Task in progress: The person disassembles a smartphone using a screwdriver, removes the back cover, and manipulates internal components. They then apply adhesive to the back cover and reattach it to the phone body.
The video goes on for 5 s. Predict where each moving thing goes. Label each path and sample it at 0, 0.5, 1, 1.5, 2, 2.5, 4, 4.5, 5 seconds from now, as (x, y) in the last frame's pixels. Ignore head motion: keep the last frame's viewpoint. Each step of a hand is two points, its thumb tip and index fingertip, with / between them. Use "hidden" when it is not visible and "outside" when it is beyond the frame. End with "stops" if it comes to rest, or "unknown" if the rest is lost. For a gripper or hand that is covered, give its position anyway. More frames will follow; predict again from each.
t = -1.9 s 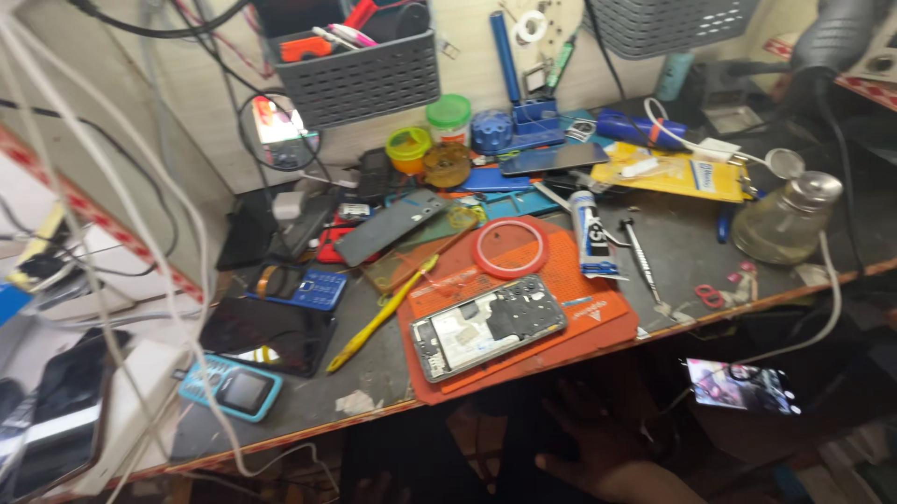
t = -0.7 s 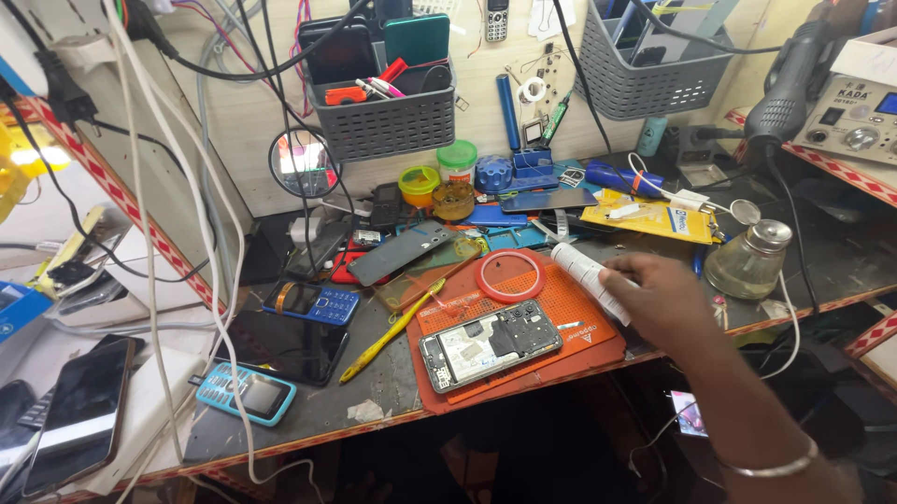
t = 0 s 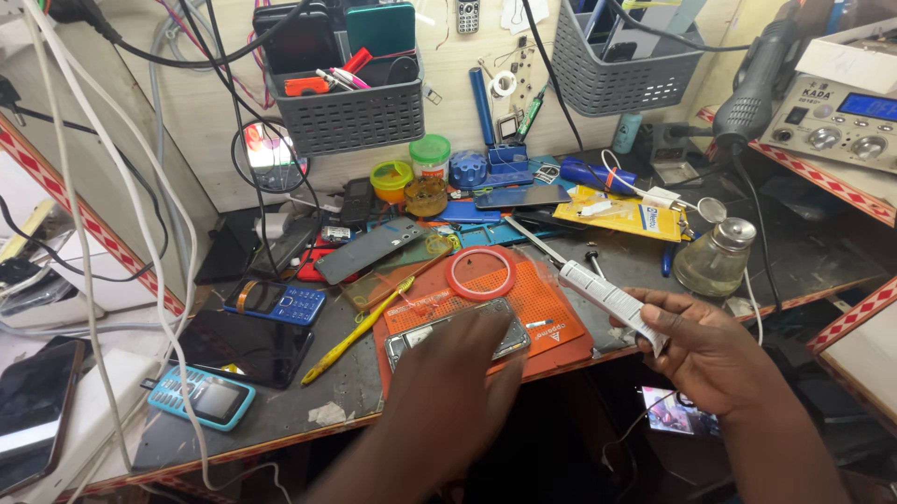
X-51 adhesive tube: (611, 301) (648, 320) (454, 469) (478, 496) (536, 333) (491, 317) (498, 366) (522, 356) (555, 340)
left hand: (509, 381)/(499, 342) (536, 269)/(527, 228) (456, 463)/(464, 445) outside/(422, 482) outside/(474, 491) (422, 443)/(447, 456) (417, 439)/(447, 452) (412, 440)/(440, 453) (411, 446)/(438, 457)
right hand: (652, 310)/(628, 301) (696, 337)/(669, 312) outside outside/(503, 478) (535, 361)/(528, 334) (468, 324)/(470, 304) (490, 373)/(475, 342) (517, 355)/(514, 326) (547, 335)/(546, 309)

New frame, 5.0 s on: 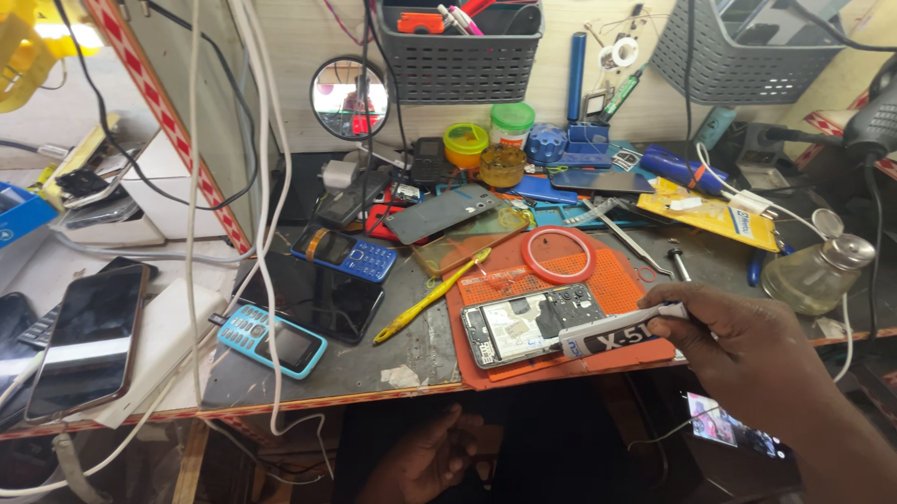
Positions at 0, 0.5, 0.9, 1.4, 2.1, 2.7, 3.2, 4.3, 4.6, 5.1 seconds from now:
X-51 adhesive tube: (619, 333) (602, 341) (623, 336) (662, 323) (691, 313) (669, 285) (660, 276) (696, 309) (564, 305) (538, 298)
right hand: (652, 327)/(651, 300) (634, 334)/(633, 310) (654, 328)/(651, 309) (691, 316)/(691, 299) (721, 307)/(719, 289) (694, 277)/(696, 260) (686, 270)/(687, 251) (730, 307)/(716, 298) (605, 297)/(596, 287) (567, 288)/(567, 279)

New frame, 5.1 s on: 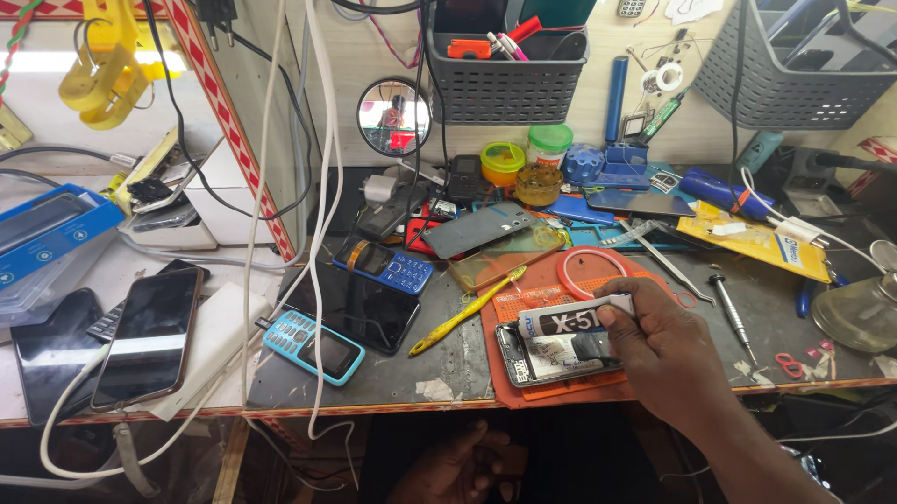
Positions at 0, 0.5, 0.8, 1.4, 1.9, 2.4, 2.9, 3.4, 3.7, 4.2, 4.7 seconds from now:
X-51 adhesive tube: (572, 319) (596, 314) (617, 311) (653, 306) (686, 303) (720, 342) (639, 350) (569, 334) (575, 358) (611, 369) (691, 346)
right hand: (602, 311)/(602, 303) (626, 307)/(626, 295) (644, 307)/(643, 291) (678, 300)/(679, 284) (712, 299)/(716, 284) (745, 342)/(749, 326) (684, 349)/(673, 334) (600, 335)/(595, 319) (609, 356)/(608, 339) (645, 367)/(643, 343) (720, 335)/(716, 328)

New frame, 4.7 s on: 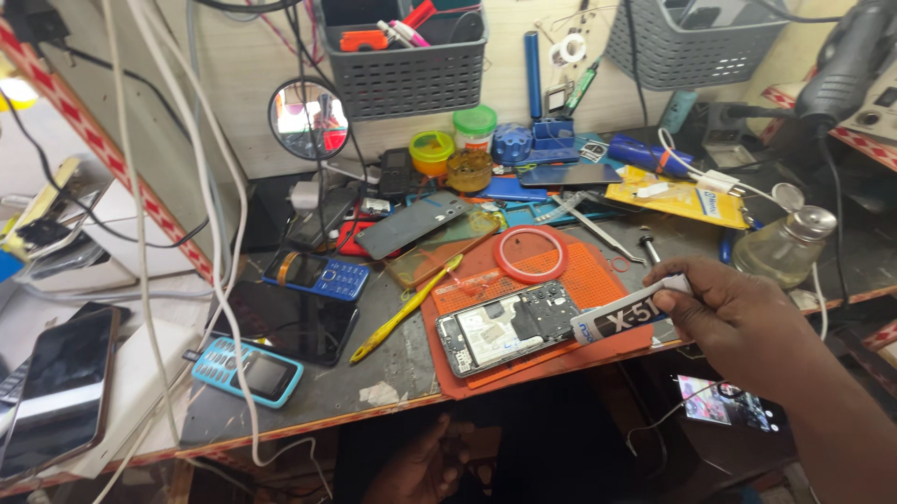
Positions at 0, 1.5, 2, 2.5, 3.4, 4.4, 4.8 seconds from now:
X-51 adhesive tube: (626, 312) (397, 471) outside (142, 232) (166, 256) stops
smartphone back cover: (411, 224) (411, 224) (411, 224) (411, 224) (411, 224) (476, 278) (485, 464)
left hand: (442, 418)/(467, 433) (412, 483)/(405, 440) (43, 308)/outside (163, 257)/(127, 245) (388, 309)/(373, 288) (456, 272)/(446, 264) outside

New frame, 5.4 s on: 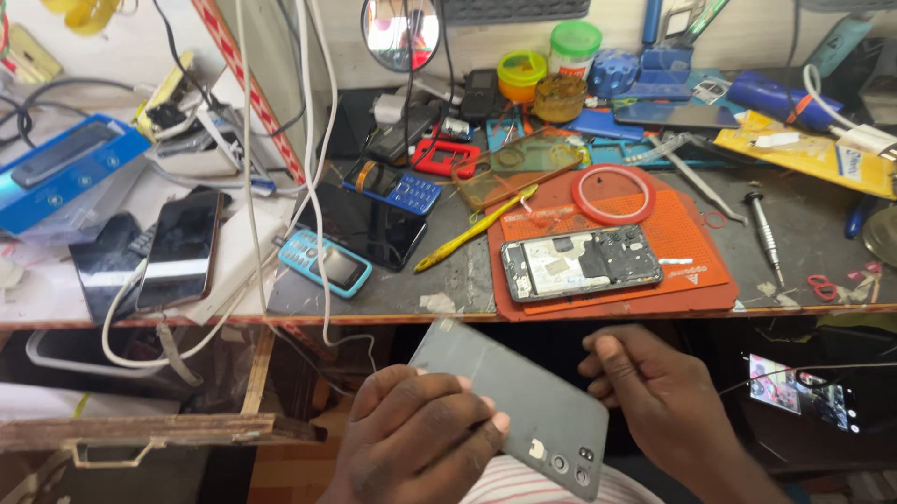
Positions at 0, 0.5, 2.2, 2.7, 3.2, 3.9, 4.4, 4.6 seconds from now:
smartphone back cover: (507, 406) (608, 421) hidden (657, 260) (598, 257) (637, 232) (638, 248) (644, 241)
left hand: (493, 451)/(492, 432) (526, 396)/(529, 373) outside unknown
right hand: (597, 363)/(594, 352) (641, 474)/(644, 355) unknown

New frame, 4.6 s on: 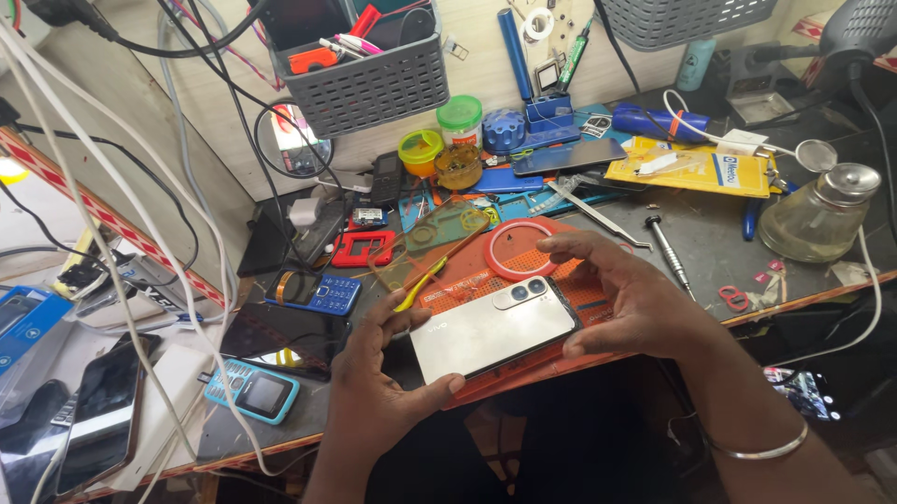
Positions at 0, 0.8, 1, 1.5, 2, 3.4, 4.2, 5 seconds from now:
smartphone back cover: (492, 329) (498, 327) (497, 328) (496, 328) (498, 327) (500, 326) (503, 324) (514, 323)
smartphone body: (507, 358) (507, 358) (507, 358) (507, 358) (478, 338) (473, 342) (481, 339) (492, 340)
left hand: (463, 381)/(398, 292) (468, 384)/(414, 293) (468, 382)/(414, 294) (471, 388)/(420, 298) (467, 388)/(434, 326) (454, 374)/(433, 345) (474, 372)/(438, 309) (462, 361)/(446, 348)
right hand: (567, 354)/(542, 251) (545, 336)/(554, 266) (538, 336)/(549, 270) (532, 339)/(544, 280) (535, 337)/(542, 281) (540, 333)/(547, 286) (508, 344)/(545, 260) (576, 320)/(575, 288)

